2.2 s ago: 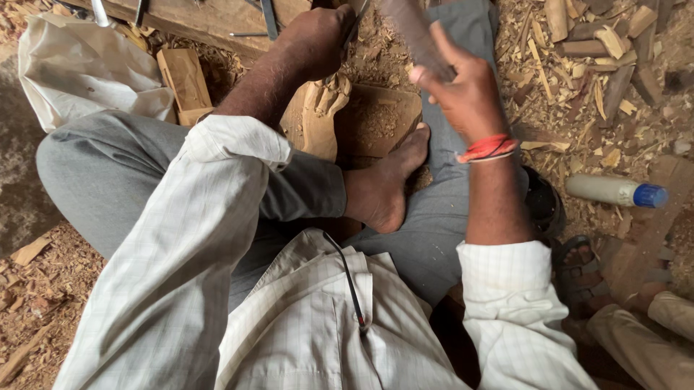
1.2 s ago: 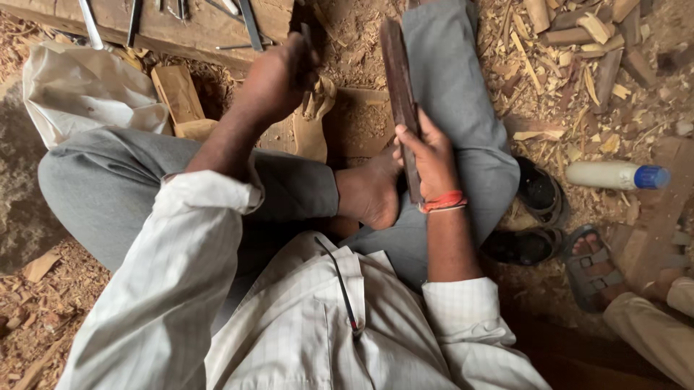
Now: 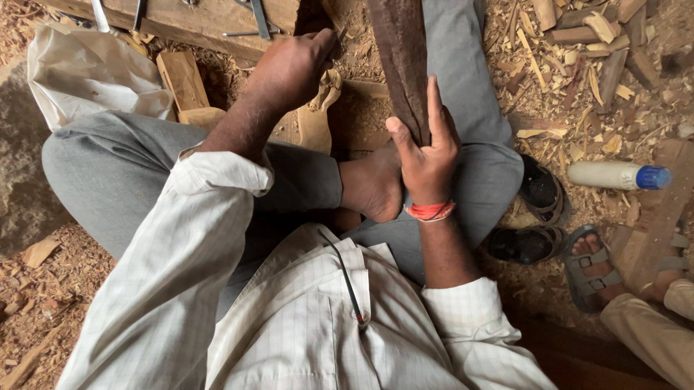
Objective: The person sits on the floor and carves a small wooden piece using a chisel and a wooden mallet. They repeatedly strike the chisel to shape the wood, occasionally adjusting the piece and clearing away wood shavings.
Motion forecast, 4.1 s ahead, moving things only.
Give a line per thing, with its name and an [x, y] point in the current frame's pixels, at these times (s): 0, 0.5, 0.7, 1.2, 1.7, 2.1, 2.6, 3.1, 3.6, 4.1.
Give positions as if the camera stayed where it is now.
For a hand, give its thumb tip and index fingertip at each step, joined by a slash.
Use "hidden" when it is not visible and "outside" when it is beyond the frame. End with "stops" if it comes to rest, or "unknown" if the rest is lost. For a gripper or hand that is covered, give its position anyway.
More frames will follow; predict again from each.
dark wooden mallet stick: [406, 70] [392, 77] [368, 76] [404, 76] [421, 65] [436, 31] [446, 36] [443, 47] [420, 49] [426, 47]
thin metal chisel: [337, 42] [332, 47] [333, 42] [336, 31] [338, 21] [348, 24] [363, 20] stops
left hand: [324, 57]/[325, 47] [316, 69]/[322, 55] [320, 70]/[322, 59] [305, 37]/[307, 30] [337, 35]/[341, 26] [340, 43]/[344, 29] [345, 49]/[348, 34] [347, 51]/[352, 38] stops
right hand: [391, 122]/[436, 80] [381, 130]/[429, 90] [379, 127]/[414, 84] [392, 128]/[424, 90] [405, 99]/[432, 57] [415, 55]/outside [421, 58]/[457, 1] [419, 65]/[458, 16] [416, 76]/[444, 22] [416, 83]/[442, 28]

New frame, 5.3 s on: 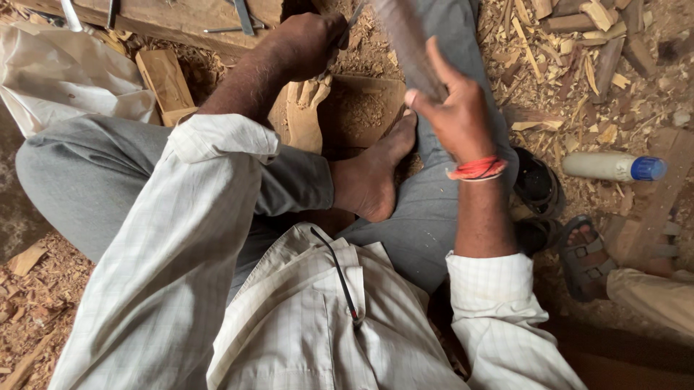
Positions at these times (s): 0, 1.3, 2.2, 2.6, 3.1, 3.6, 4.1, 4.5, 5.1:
dark wooden mallet stick: [415, 60] [418, 13] [419, 15] [402, 1] [426, 62] [385, 109] [373, 99] [381, 114] [421, 201]
thin metal chisel: [351, 21] [316, 24] [322, 15] [321, 14] [296, 55] [263, 88] [198, 46] outside outside
left hand: [332, 50]/[337, 41] [312, 42]/[309, 19] [319, 48]/[312, 26] [317, 49]/[315, 28] [304, 87]/[299, 71] [272, 91]/[269, 89] [209, 61]/[203, 48] outside [151, 19]/[151, 17]
right hand: [408, 95]/[434, 34] [403, 49]/outside [408, 57]/outside [397, 51]/outside [417, 105]/[429, 68] [384, 139]/[397, 121] [382, 132]/[398, 109] [384, 141]/[408, 109] [510, 263]/[636, 209]

